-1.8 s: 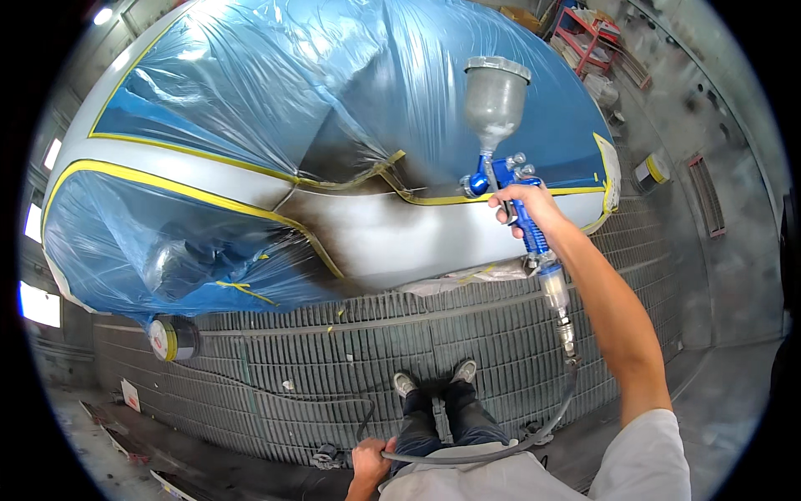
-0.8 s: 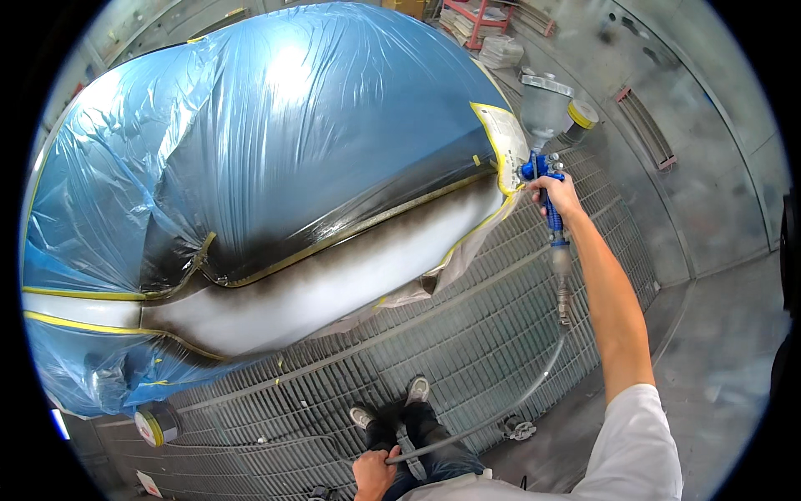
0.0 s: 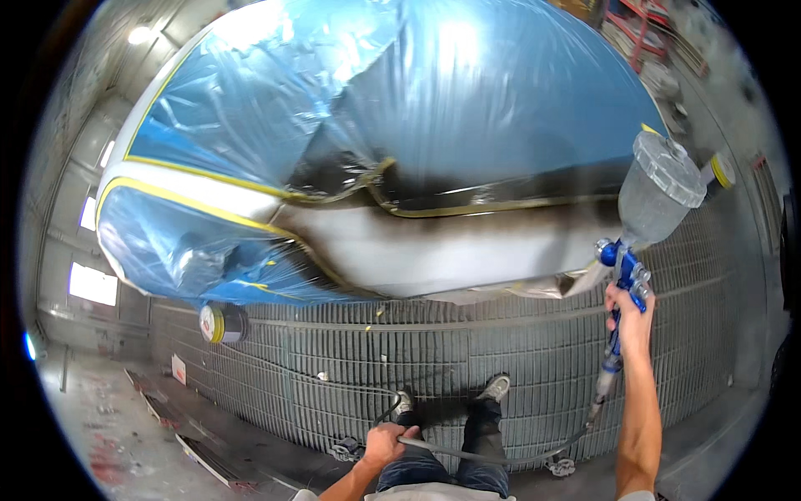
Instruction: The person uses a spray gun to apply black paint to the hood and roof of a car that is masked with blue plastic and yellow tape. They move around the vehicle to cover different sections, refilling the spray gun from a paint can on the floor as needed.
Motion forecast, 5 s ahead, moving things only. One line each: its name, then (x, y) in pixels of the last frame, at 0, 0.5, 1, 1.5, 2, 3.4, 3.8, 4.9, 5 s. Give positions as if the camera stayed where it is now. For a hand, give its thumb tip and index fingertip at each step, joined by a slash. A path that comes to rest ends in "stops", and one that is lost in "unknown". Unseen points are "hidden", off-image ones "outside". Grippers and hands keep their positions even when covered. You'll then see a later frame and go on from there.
blue spray gun with gray cup: (625, 259) (359, 257) (379, 287) (614, 277) (681, 269) (536, 319) (645, 302) (377, 350) (372, 356)
gray air hose: (507, 461) (355, 465) (357, 467) (502, 453) (549, 401) (474, 436) (523, 414) (401, 417) (403, 418)
left hand: (416, 430)/(399, 439) (312, 433)/(312, 442) (319, 430)/(317, 439) (425, 431)/(413, 436) (456, 420)/(453, 413) (413, 407)/(407, 407) (447, 402)/(446, 398) (360, 392)/(353, 401) (364, 394)/(358, 402)
right hand: (613, 285)/(614, 289) (351, 294)/(362, 291) (370, 316)/(379, 318) (601, 302)/(602, 303) (667, 283)/(668, 280) (527, 341)/(529, 335) (632, 316)/(630, 313) (385, 367)/(380, 341) (380, 372)/(371, 348)

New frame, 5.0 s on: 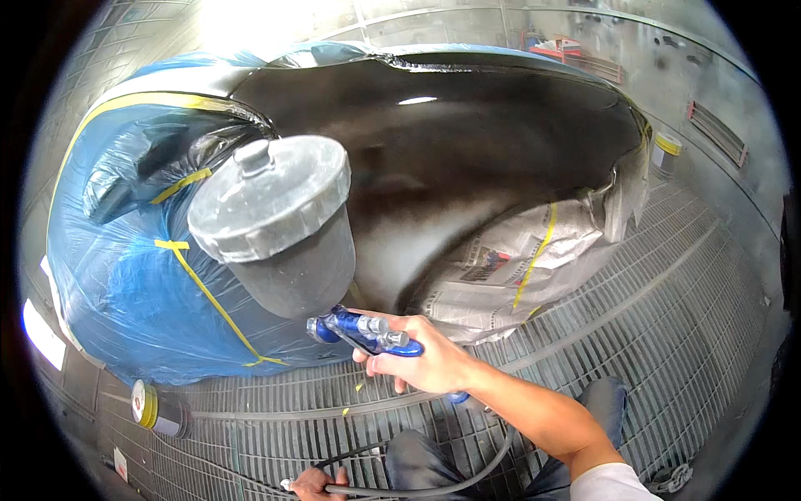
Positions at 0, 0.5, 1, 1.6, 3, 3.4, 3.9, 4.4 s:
blue spray gun with gray cup: (350, 326) (588, 235) (634, 260) (416, 330) (444, 372) (428, 382) (601, 303) (657, 250)
gray air hose: (436, 491) (491, 461) (457, 434) (399, 487) (420, 488) (473, 485) (584, 422) (687, 346)
left hand: (343, 470)/(332, 485) (398, 461)/(382, 469) (375, 448)/(357, 467) (340, 468)/(328, 486) (360, 486)/outside (406, 492)/outside (450, 443)/(447, 440) (595, 407)/(596, 405)
right hand: (371, 362)/(348, 313) (582, 274)/(577, 270) (620, 279)/(620, 276) (420, 364)/(413, 348) (439, 397)/(443, 370) (433, 404)/(431, 380) (599, 325)/(594, 309) (658, 258)/(652, 249)

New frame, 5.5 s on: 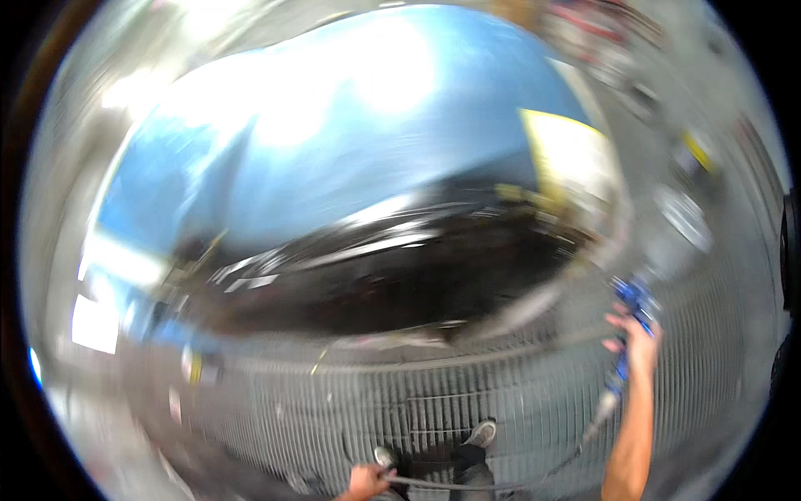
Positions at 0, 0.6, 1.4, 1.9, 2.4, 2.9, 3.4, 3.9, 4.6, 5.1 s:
blue spray gun with gray cup: (635, 296) (387, 384) (186, 308) (108, 192) (98, 185) (109, 197) (140, 232) (101, 276) (88, 252) (113, 288)
gray air hose: (488, 487) outside (193, 464) (91, 349) (97, 306) (86, 352) (125, 413) (122, 380) (117, 365) (127, 375)
left hand: (398, 474)/(380, 479) (316, 493)/(312, 498) (200, 454)/(202, 465) (126, 409)/(132, 416) (120, 399)/(124, 407) (122, 390)/(126, 398) (139, 387)/(141, 390) (137, 364)/(138, 370) (134, 377)/(136, 381) (136, 366)/(138, 363)
right hand: (626, 318)/(626, 303) (380, 420)/(392, 387) (188, 330)/(197, 319) (103, 185)/(109, 191) (93, 178)/(96, 182) (105, 193)/(112, 198) (136, 233)/(144, 242) (103, 289)/(109, 281) (91, 266)/(94, 262) (116, 302)/(120, 297)

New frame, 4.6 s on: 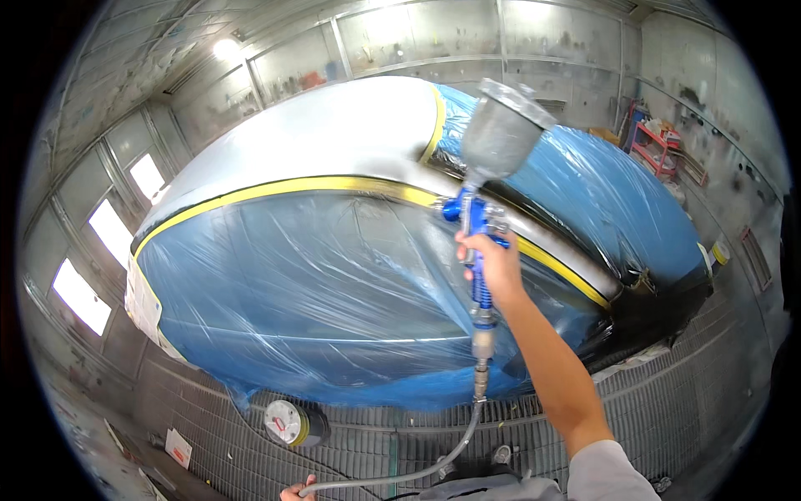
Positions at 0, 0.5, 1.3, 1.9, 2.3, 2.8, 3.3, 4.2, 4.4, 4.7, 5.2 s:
blue spray gun with gray cup: (472, 209) (616, 292) (688, 292) (599, 113) (495, 112) (483, 72) (479, 62) (436, 224) (406, 297) (328, 375) (379, 465)
gray air hose: (407, 477) (473, 479) (533, 470) (645, 329) (646, 254) (590, 219) (542, 228) (466, 483) outside (294, 490) outside
left hand: (307, 485)/(308, 491) (352, 467)/(354, 459) outside/(377, 495) (465, 464)/(460, 467) (513, 453)/(505, 452) (527, 411)/(519, 413) (542, 400)/(532, 401) outside outside (299, 499)/(299, 495) (291, 437)/(285, 436)
right hand: (466, 241)/(462, 237) (608, 314)/(603, 310) (679, 312)/(676, 298) (604, 133)/(592, 136) (514, 126)/(509, 137) (487, 82)/(488, 86) (474, 65)/(473, 69) (437, 278)/(435, 232) (391, 338)/(412, 286) (322, 400)/(334, 366) (368, 481)/(383, 472)

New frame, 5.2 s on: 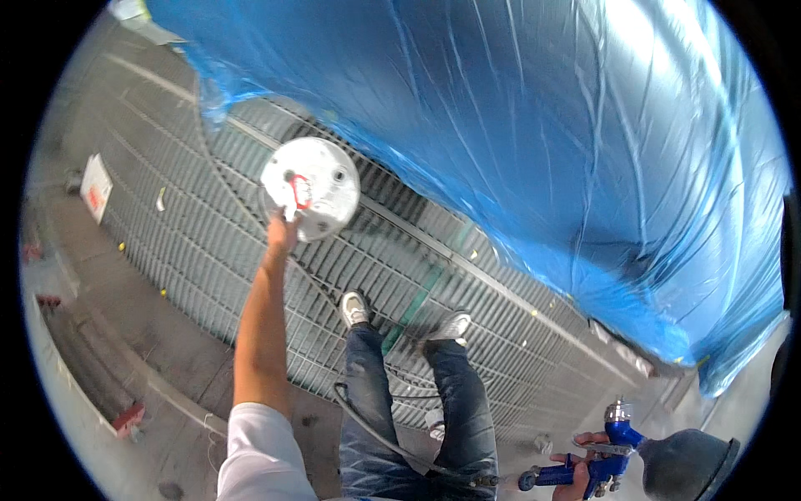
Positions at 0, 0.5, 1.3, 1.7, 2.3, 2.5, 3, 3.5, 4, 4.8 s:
blue spray gun with gray cup: (616, 448) (572, 466) (567, 477) (590, 475) (708, 478) hidden hidden hidden hidden hidden
gray air hose: (388, 445) (380, 442) (447, 458) (523, 472) outside outside (658, 468) hidden hidden hidden
paint can with white lid and red handle: (310, 189) (322, 197) (493, 297) (510, 308) (510, 308) (510, 308) (510, 308) (510, 308) hidden hidden
left hand: (297, 216)/(283, 207) (318, 196)/(314, 211) (484, 303)/(476, 308) (469, 358)/(465, 348) (389, 457)/(371, 438) (384, 459)/(373, 451) (429, 454)/(422, 451) outside outside outside
right hand: (574, 458)/(580, 437) (535, 473)/(539, 457) (541, 476)/(541, 465) (583, 461)/(584, 448) (702, 482)/(706, 468) unknown

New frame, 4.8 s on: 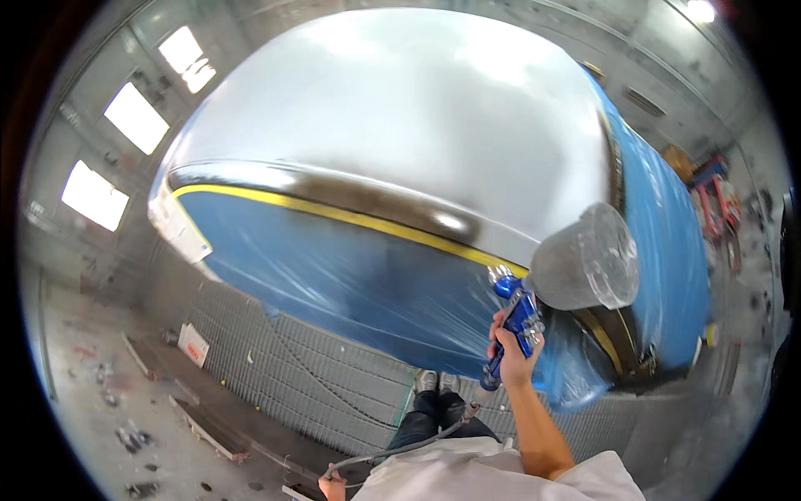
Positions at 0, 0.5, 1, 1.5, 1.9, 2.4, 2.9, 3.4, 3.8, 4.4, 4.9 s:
blue spray gun with gray cup: (519, 303) (644, 376) (595, 165) (335, 116) (511, 179) (653, 282) (653, 228) (400, 93) (372, 80) (630, 163) (666, 173)
gray air hose: (400, 450) (438, 428) (442, 444) (388, 426) (457, 476) (489, 484) (492, 467) (443, 423) (436, 398) (560, 440) (554, 417)
left hand: (332, 466)/(339, 474) (351, 431)/(351, 443) (343, 444)/(351, 462) (348, 473)/(355, 477) (354, 459)/(362, 468) (379, 440)/(369, 453) (370, 434)/(364, 450) (371, 467)/(379, 472) (373, 469)/(379, 469) (392, 446)/(392, 446) (398, 434)/(403, 429)
right hand: (500, 329)/(509, 304) (625, 386)/(645, 370) (584, 188)/(574, 173) (323, 138)/(326, 137) (518, 204)/(506, 203) (650, 304)/(641, 298) (645, 246)/(640, 241) (396, 108)/(394, 111) (375, 93)/(372, 99) (627, 182)/(621, 178) (656, 180)/(655, 183)

